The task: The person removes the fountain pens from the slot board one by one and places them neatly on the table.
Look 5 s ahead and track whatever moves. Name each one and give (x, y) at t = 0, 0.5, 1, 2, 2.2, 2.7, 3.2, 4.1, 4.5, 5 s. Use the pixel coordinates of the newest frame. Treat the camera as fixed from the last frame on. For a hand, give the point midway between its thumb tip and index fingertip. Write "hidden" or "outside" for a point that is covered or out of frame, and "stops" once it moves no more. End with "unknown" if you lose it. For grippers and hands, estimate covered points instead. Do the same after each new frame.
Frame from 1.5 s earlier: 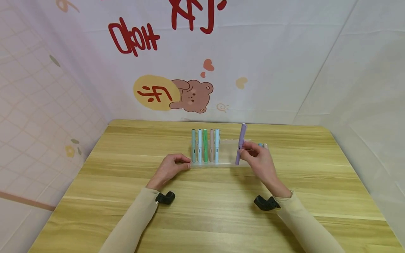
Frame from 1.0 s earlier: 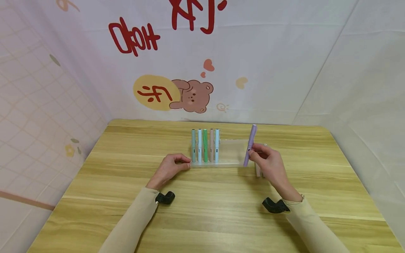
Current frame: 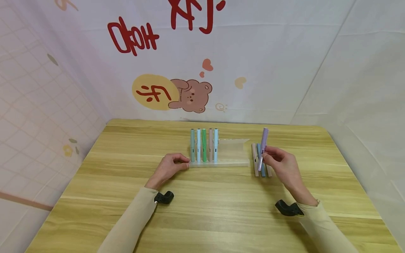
purple fountain pen: (263, 149) (270, 151) (275, 153) (272, 157) (273, 158) (272, 159) (273, 159) (269, 158) stops
right hand: (264, 153) (272, 154) (278, 156) (274, 160) (275, 161) (274, 162) (274, 162) (278, 162) (279, 156) (261, 150)

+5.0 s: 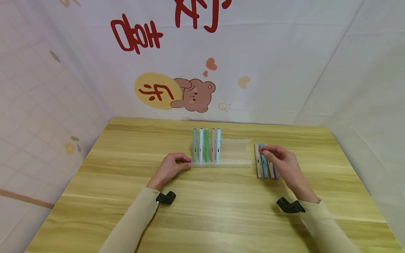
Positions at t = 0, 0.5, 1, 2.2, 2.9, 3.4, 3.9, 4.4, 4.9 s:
light blue fountain pen: (218, 145) (218, 145) (218, 145) (220, 143) (224, 141) (233, 143) (243, 143) (260, 147) (277, 150)
right hand: (264, 151) (236, 153) (223, 151) (220, 148) (223, 147) (232, 149) (243, 150) (259, 154) (277, 156)

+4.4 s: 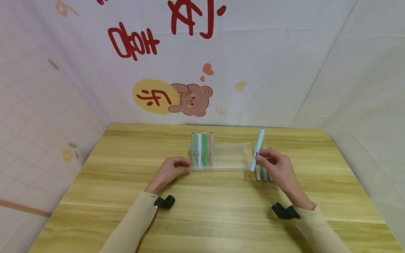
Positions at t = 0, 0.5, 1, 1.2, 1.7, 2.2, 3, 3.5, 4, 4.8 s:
light blue fountain pen: (258, 150) (274, 153) (285, 156) (285, 157) (284, 163) (281, 164) stops
right hand: (257, 157) (275, 159) (287, 162) (288, 162) (286, 167) (284, 168) (283, 169) (283, 169) (283, 169) (287, 160)

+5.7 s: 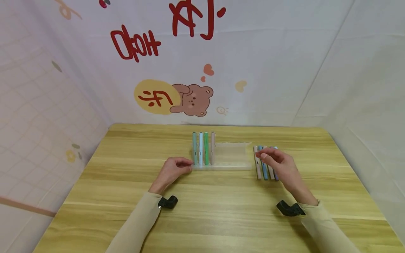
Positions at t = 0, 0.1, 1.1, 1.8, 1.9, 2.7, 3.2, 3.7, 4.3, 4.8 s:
pinkish beige fountain pen: (213, 148) (213, 148) (213, 148) (213, 149) (213, 149) (214, 145) (216, 144) (223, 142) (234, 140) (247, 139)
right hand: (262, 155) (259, 155) (222, 156) (213, 157) (213, 157) (213, 152) (214, 150) (220, 149) (233, 147) (245, 147)

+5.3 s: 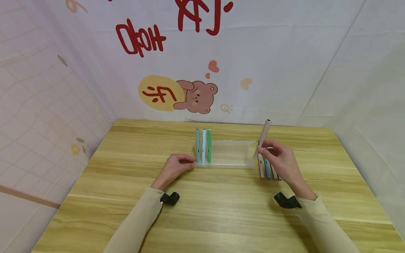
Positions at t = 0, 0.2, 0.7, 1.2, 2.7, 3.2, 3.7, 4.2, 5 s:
pinkish beige fountain pen: (262, 140) (265, 140) (279, 141) (290, 144) (294, 160) (292, 163) stops
right hand: (260, 147) (264, 148) (276, 150) (287, 151) (295, 162) (293, 164) stops

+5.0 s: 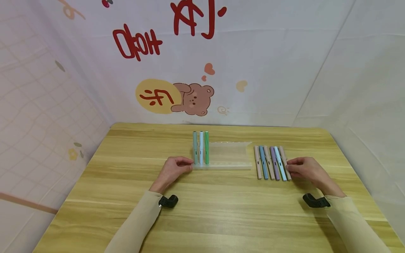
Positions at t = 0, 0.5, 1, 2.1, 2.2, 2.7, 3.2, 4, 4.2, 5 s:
pinkish beige fountain pen: (285, 163) (285, 162) (284, 162) (277, 158) stops
right hand: (289, 167) (288, 168) (289, 168) (293, 167) (291, 166) (281, 161) (263, 160) (237, 159) (231, 159) (213, 157)

